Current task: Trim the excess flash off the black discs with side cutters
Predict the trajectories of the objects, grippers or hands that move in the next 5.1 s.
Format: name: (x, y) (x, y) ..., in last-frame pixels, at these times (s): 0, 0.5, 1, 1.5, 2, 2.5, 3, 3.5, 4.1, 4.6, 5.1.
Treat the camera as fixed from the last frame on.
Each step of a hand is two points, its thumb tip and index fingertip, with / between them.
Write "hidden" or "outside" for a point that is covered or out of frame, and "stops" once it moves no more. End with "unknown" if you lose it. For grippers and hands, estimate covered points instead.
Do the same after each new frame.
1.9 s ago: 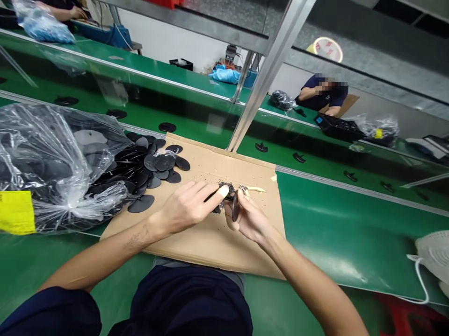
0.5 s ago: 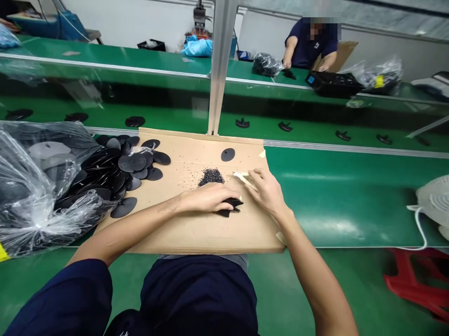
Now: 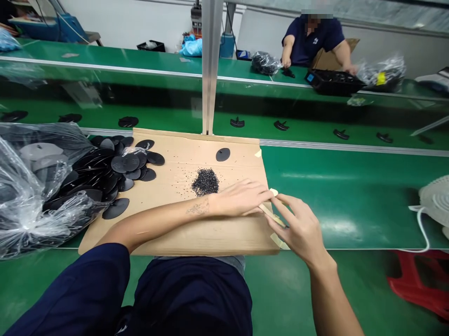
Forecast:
side cutters with yellow taped handles: (271, 213) (272, 232) (288, 244) (263, 193) (262, 211) (259, 214) (251, 211) (247, 213) (257, 220) (283, 230) (267, 220)
black curved plastic part with stem: (228, 201) (235, 196) (243, 201) (241, 207) (247, 217) (244, 221) hidden hidden (252, 219) (243, 227) (246, 226)
left hand: (263, 207)/(268, 197) (265, 240)/(255, 231) (237, 203)/(241, 197) (233, 201)/(241, 203) (231, 208)/(237, 212) (234, 210)/(237, 214) (236, 216)/(232, 220) (235, 221)/(228, 223) (230, 214)/(225, 221) (241, 210)/(238, 214) (237, 225)/(233, 222)
right hand: (270, 211)/(265, 195) (300, 230)/(292, 199) (304, 219)/(288, 225) (262, 179)/(260, 191) (285, 183)/(269, 194) (271, 193)/(258, 203) (259, 199)/(250, 208) (262, 213)/(252, 218) (285, 207)/(270, 214) (325, 215)/(303, 222) (295, 203)/(275, 208)

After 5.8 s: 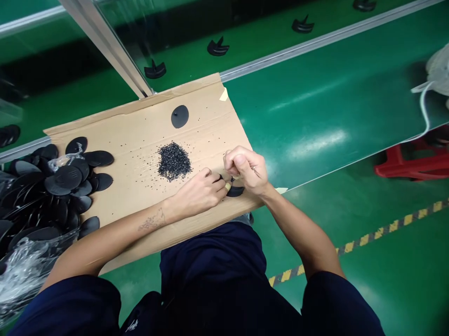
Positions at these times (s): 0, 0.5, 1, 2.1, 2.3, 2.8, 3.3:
side cutters with yellow taped handles: (235, 175) (231, 174) (248, 174) (247, 174) (247, 173) (221, 138) (232, 145)
black curved plastic part with stem: (235, 189) (236, 188) (246, 188) (224, 205) (230, 200) (187, 177) (180, 169)
left hand: (225, 190)/(223, 188) (223, 189)/(224, 190) (236, 184)/(231, 185) (213, 193)/(208, 197) (218, 192)/(214, 192) (194, 178)/(198, 182) (183, 163)/(191, 174)
right hand: (236, 156)/(230, 170) (229, 164)/(226, 175) (256, 150)/(247, 165) (273, 145)/(257, 158) (273, 140)/(258, 154) (205, 147)/(214, 129) (191, 152)/(190, 147)

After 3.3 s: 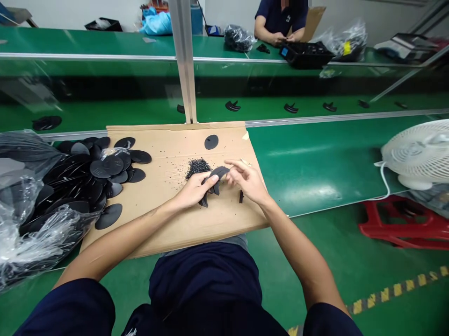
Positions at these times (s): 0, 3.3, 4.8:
right hand: (229, 169)/(222, 166) (326, 156)/(327, 155) (225, 199)/(221, 207)

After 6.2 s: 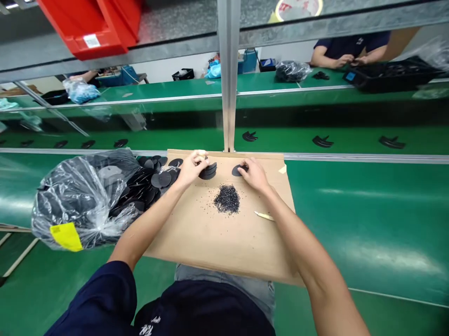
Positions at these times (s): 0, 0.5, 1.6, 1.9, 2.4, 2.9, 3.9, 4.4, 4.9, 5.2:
black oval disc: (238, 170) (235, 169) (210, 203) (218, 203) (215, 207) (218, 207) stops
black curved plastic part with stem: (208, 171) (217, 187) (204, 194) (213, 189) (209, 186) (215, 189) (222, 205) stops
left hand: (209, 159)/(206, 154) (221, 179)/(215, 173) (197, 165)/(213, 174) (210, 169)/(219, 175) (208, 174)/(216, 173) (220, 181)/(219, 179) (230, 208)/(229, 199) (228, 207)/(230, 198) stops
right hand: (239, 168)/(238, 168) (235, 164)/(235, 166) (196, 202)/(199, 185) (217, 192)/(207, 184) (216, 199)/(204, 193) unknown

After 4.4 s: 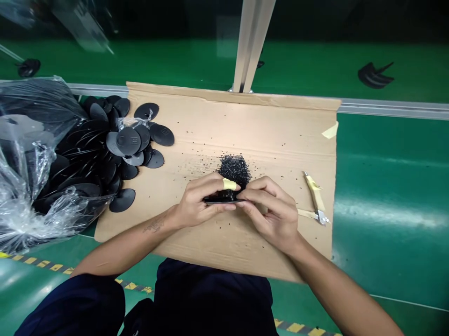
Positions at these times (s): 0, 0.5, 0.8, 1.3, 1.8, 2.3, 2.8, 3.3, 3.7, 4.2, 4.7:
black curved plastic part with stem: (224, 196) (226, 195) (225, 196) (226, 196) (224, 198) (224, 198) (225, 196) (225, 194) (226, 191) (228, 187) (227, 191)
left hand: (237, 205)/(242, 187) (235, 205)/(242, 186) (234, 208)/(242, 188) (233, 210)/(243, 188) (235, 207)/(241, 192) (237, 209)/(240, 195) (235, 206)/(242, 192) (236, 204)/(243, 186) (233, 193)/(238, 188) (233, 189)/(239, 183) (233, 199)/(241, 188)
right hand: (239, 199)/(234, 196) (234, 202)/(232, 196) (233, 203)/(231, 200) (234, 204)/(230, 199) (234, 203)/(230, 198) (234, 204)/(234, 200) (234, 203)/(235, 201) (234, 204)/(234, 199) (232, 200)/(235, 201) (234, 194)/(245, 209) (233, 201)/(231, 200)

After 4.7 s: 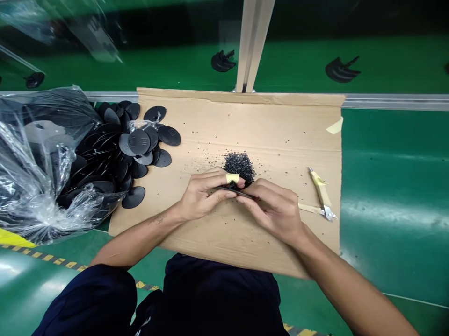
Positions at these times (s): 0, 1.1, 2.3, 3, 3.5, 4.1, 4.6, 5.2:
side cutters with yellow taped handles: (319, 202) (319, 202) (326, 191) (244, 166) (233, 184) (242, 182) (236, 173) (259, 179)
black oval disc: (230, 190) (226, 203) (216, 179) (224, 196) (229, 207) (214, 186) (221, 185) (226, 178)
black curved plastic part with stem: (232, 187) (229, 198) hidden hidden hidden hidden hidden (231, 172)
left hand: (238, 193)/(245, 183) (233, 192)/(241, 191) (222, 171)/(223, 164) (227, 187)/(240, 180) (238, 208)/(246, 198) (216, 174)/(230, 172) (227, 179)/(235, 173) (230, 178)/(233, 165)
right hand: (238, 196)/(236, 195) (244, 195)/(239, 195) (319, 205)/(320, 198) (262, 163)/(251, 162) (241, 183)/(227, 170) (255, 164)/(224, 172) (230, 199)/(232, 155) (251, 185)/(251, 167)

